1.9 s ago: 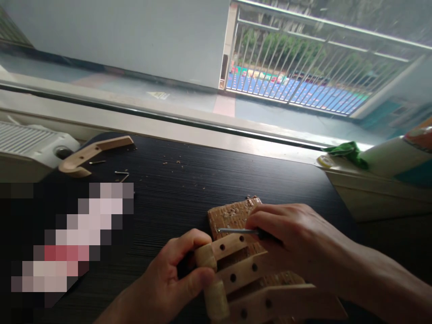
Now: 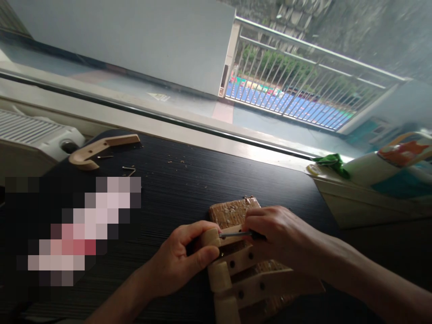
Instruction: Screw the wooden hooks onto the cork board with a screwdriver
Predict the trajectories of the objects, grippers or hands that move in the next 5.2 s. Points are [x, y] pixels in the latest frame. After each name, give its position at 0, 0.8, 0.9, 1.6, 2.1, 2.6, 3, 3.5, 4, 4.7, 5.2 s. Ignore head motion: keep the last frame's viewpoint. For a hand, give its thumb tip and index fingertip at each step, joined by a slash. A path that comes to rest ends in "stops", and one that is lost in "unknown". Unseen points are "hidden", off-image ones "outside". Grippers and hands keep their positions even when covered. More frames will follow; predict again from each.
screwdriver with dark handle: [250, 234] [271, 227] [270, 226] [263, 229] [258, 231] [254, 233] [251, 229] [250, 230] [243, 223] stops
left hand: [217, 250]/[221, 237] [220, 249]/[222, 240] [221, 249]/[223, 241] [221, 248]/[223, 242] [221, 247]/[222, 242] [222, 246]/[223, 241] [224, 248]/[225, 240] [233, 223]/[234, 232] [236, 240]/[237, 235] [242, 238]/[241, 234] [240, 234]/[247, 231]
right hand: [253, 238]/[253, 243] [282, 229]/[286, 241] [280, 230]/[284, 242] unknown

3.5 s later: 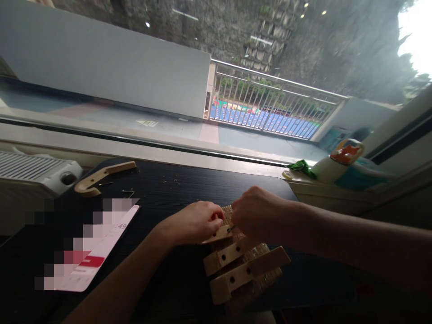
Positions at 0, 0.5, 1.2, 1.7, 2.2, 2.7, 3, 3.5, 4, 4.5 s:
left hand: [220, 221]/[223, 229] [225, 236]/[226, 233] [230, 235]/[229, 232] [228, 232]/[234, 229] [228, 232]/[232, 230] [226, 231]/[230, 234] [228, 231]/[230, 232] [227, 233]/[230, 236] [230, 233]/[234, 234] [229, 233]/[235, 234]
right hand: [247, 225]/[255, 231] [248, 224]/[252, 232] [244, 225]/[247, 228] [252, 223]/[247, 227] [247, 229]/[241, 227] [247, 218]/[246, 223] [250, 225]/[244, 225] [242, 221]/[245, 221] [245, 221]/[247, 227] [250, 224]/[243, 229]

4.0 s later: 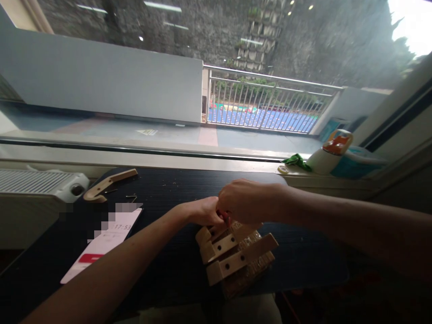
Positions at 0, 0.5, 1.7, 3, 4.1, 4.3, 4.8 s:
screwdriver with dark handle: [224, 214] [225, 217] [228, 210] [229, 210] [231, 207] [232, 209] [230, 211]
left hand: [224, 227]/[229, 227] [223, 226]/[229, 227] [218, 231]/[217, 229] [224, 227]/[225, 225] [224, 227]/[225, 229] stops
right hand: [234, 213]/[236, 219] [238, 215]/[233, 220] [232, 213]/[233, 215] [234, 220]/[230, 216] [242, 207]/[245, 214] [240, 209]/[242, 214] [237, 215]/[236, 212]

